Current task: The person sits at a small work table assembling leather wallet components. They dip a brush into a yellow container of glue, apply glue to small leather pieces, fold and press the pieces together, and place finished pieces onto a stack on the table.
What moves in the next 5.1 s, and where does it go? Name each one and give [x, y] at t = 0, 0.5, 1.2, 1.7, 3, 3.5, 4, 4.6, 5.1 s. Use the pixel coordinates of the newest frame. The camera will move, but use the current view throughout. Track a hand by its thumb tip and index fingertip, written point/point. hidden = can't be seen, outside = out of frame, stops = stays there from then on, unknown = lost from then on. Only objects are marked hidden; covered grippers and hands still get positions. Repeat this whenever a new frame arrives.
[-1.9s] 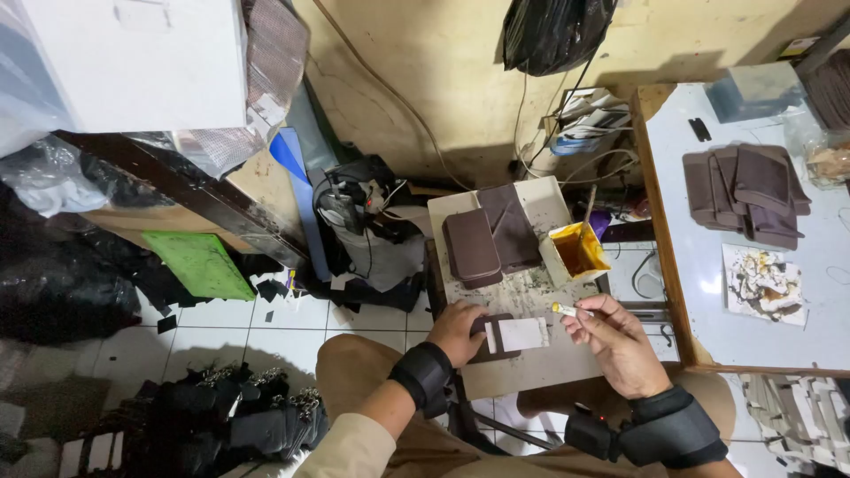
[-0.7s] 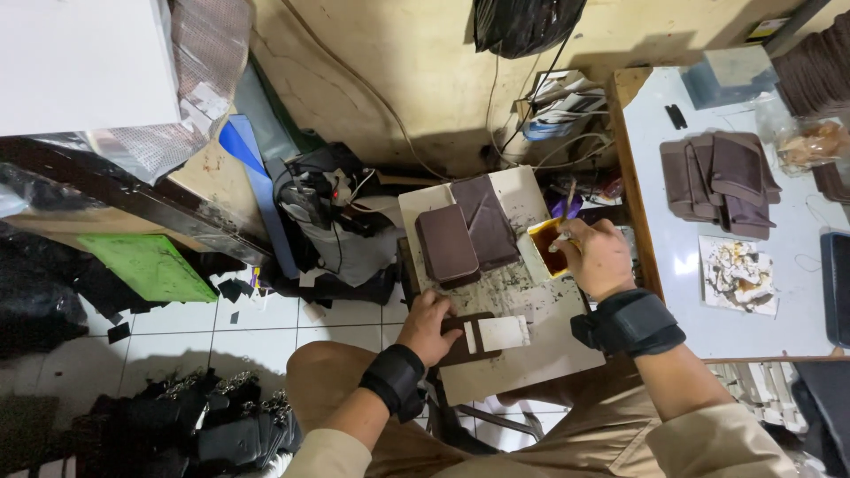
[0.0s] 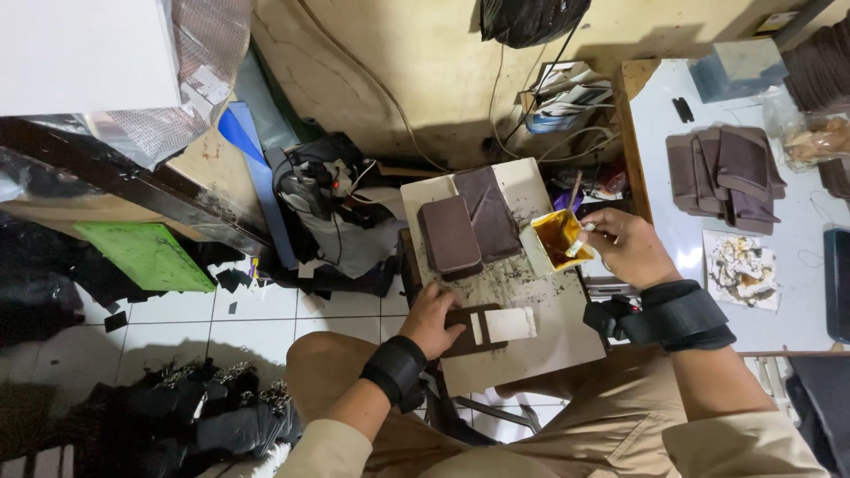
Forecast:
small white glue applicator: [579, 242] [596, 250] [494, 299] [489, 299] [489, 312] [488, 309] [492, 330] [489, 334] [489, 311]
right hand: [583, 242]/[581, 227] [606, 257]/[594, 235] [492, 305]/[492, 292] [492, 305]/[488, 293] [496, 322]/[487, 309] [494, 313]/[487, 302] [498, 336]/[493, 324] [496, 336]/[491, 328] [492, 316]/[487, 305]

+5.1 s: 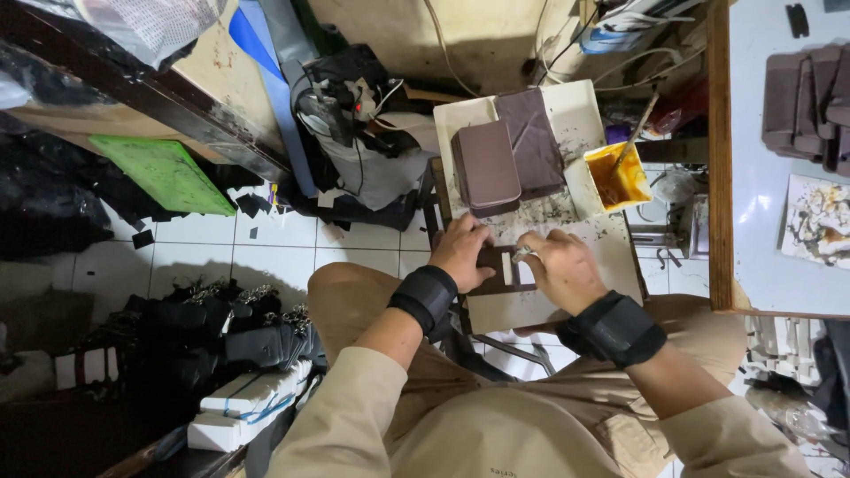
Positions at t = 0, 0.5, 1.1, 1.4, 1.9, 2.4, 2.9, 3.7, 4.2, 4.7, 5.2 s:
small white glue applicator: [522, 252] [522, 254] [579, 232] [612, 167] [597, 165] [607, 208] [542, 255] [540, 280] [577, 256] [509, 265] [505, 260]
white card strip: [527, 271] [527, 271] [527, 271] [526, 232] [501, 235] stops
left hand: [495, 271]/[487, 246] [495, 270]/[487, 248] [493, 264]/[487, 239] [490, 264]/[481, 253] [489, 282]/[475, 283] [486, 281]/[466, 248] [485, 285]/[481, 238] [484, 281]/[481, 233] [478, 285]/[483, 233] [480, 269]/[487, 231] [481, 269]/[487, 232]
right hand: [526, 258]/[521, 245] [525, 261]/[522, 246] [584, 240]/[582, 226] [620, 176]/[626, 160] [602, 171]/[602, 156] [621, 207]/[614, 194] [546, 259]/[547, 243] [542, 285]/[536, 272] [584, 271]/[583, 251] [513, 274]/[511, 260] [509, 267]/[506, 254]

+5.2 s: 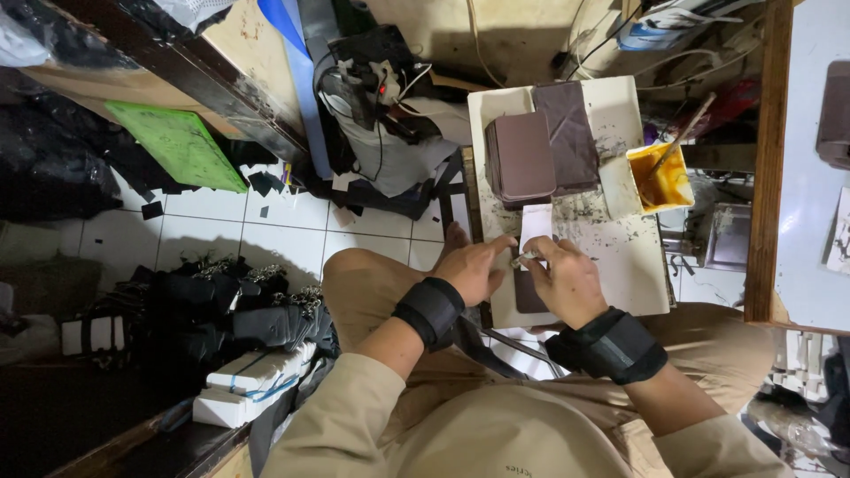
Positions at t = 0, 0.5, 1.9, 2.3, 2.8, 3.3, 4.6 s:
small white glue applicator: [523, 259] [523, 287] [596, 236] stops
dark brown fabric lining piece: [567, 138] [567, 138] [560, 127] [577, 127] [587, 267] [565, 297] [547, 331]
left hand: [501, 267]/[509, 230] [499, 270]/[510, 233] [549, 199]/[561, 169] [555, 220]/[558, 185] [553, 285]/[525, 251] [538, 282]/[523, 281] [528, 312]/[523, 307]
right hand: [529, 267]/[528, 253] [532, 293]/[524, 277] [594, 255]/[607, 234] [610, 256]/[614, 234] [587, 273]/[584, 246] [576, 279]/[576, 287] [553, 315]/[550, 289]

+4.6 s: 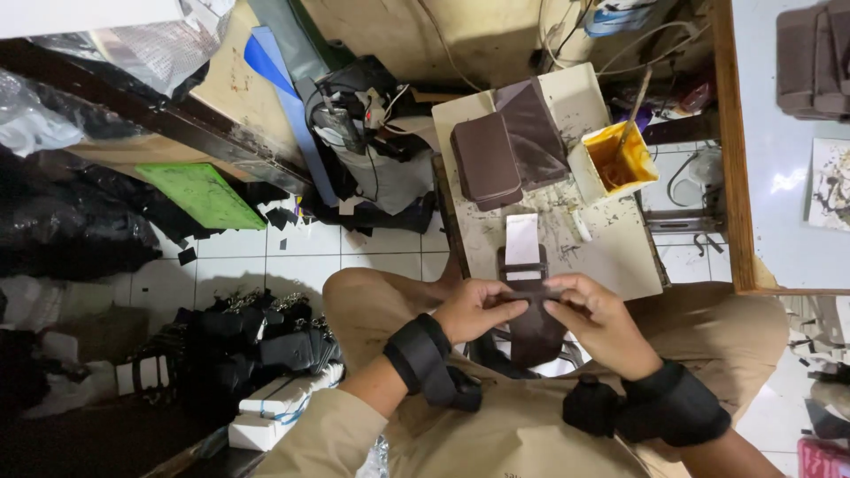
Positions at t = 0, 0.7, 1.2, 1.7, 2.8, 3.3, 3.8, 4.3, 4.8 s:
dark brown fabric lining piece: [535, 323] [525, 299] [524, 298] [524, 299] [526, 300] [525, 298] [526, 298] [533, 298] [524, 286]
left hand: [524, 307]/[522, 303] [509, 282]/[498, 291] [508, 281]/[497, 293] [507, 280]/[496, 291] [502, 298]/[507, 269] [500, 299]/[507, 266] [494, 280]/[506, 275] [531, 315]/[537, 267] [546, 377]/[567, 314]
right hand: [546, 307]/[541, 281] [539, 273]/[557, 253] [540, 281]/[558, 259] [542, 279]/[565, 254] [541, 274]/[569, 252] [526, 267]/[562, 236] [507, 289]/[540, 236] [556, 261]/[555, 232] [561, 266]/[553, 227]

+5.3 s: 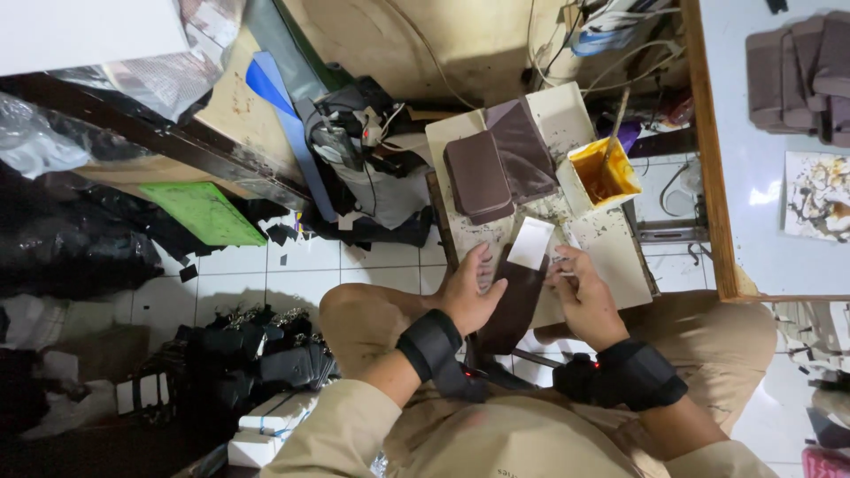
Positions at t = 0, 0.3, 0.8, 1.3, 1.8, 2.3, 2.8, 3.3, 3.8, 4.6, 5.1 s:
brown slotted leather panel: [518, 283] [523, 282] [539, 274] [558, 274] [554, 275] [557, 275] [558, 272] [558, 279] [555, 290] [541, 287] [529, 293]
white card strip: [530, 246] [527, 249] [555, 239] [577, 239] [570, 240] [569, 237] [583, 236] [594, 256] [651, 232] [597, 258] [591, 273]
dark brown fabric lining piece: [510, 309] [519, 309] [531, 301] [552, 301] [548, 308] [551, 307] [549, 302] [542, 305] [535, 313] [513, 318] [506, 317]
left hand: [506, 283]/[483, 246] [519, 281]/[507, 257] [521, 273]/[515, 244] [541, 277]/[538, 250] [534, 275]/[533, 252] [535, 274]/[533, 253] [553, 293]/[550, 249] [547, 303]/[541, 280] [540, 298]/[530, 300] [524, 286]/[520, 290] [518, 286]/[518, 290]
right hand: [558, 280]/[557, 250] [547, 285]/[560, 252] [556, 279]/[580, 221] [571, 282]/[592, 220] [581, 283]/[600, 215] [585, 286]/[602, 214] [587, 281]/[601, 220] [596, 254]/[594, 237] [666, 240]/[662, 225] [604, 271]/[604, 253] [593, 282]/[589, 263]

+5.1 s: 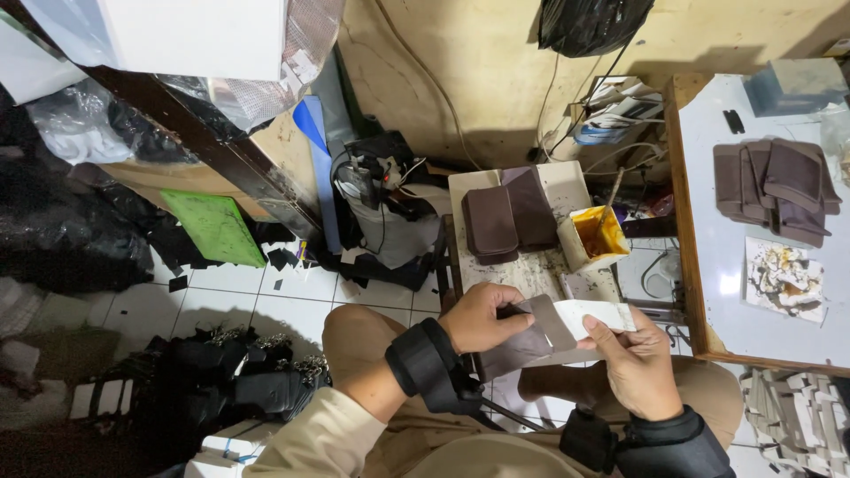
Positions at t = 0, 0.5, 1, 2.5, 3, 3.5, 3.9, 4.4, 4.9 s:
small white glue applicator: [566, 287] [566, 287] [566, 287] [577, 295] [629, 232] [613, 233] [608, 241] [622, 246] [538, 286]
brown slotted leather panel: [534, 329] [532, 330] [536, 329] [495, 328] [504, 326] stops
white card strip: [588, 319] [585, 319] [578, 321] [544, 319] stops
dark brown fabric lining piece: [511, 349] [510, 350] [510, 351] [475, 329] [488, 327] [488, 322] stops
left hand: [525, 321]/[524, 325] [524, 323]/[521, 323] [524, 323]/[522, 325] [495, 319]/[494, 301] [499, 320]/[498, 298] stops
right hand: [591, 326]/[587, 309] [587, 327]/[583, 313] [579, 327]/[580, 315] [576, 306]/[568, 294] [619, 240]/[617, 229] [617, 238]/[618, 225] [608, 247]/[606, 238] [633, 243]/[625, 237] [544, 291]/[540, 278]

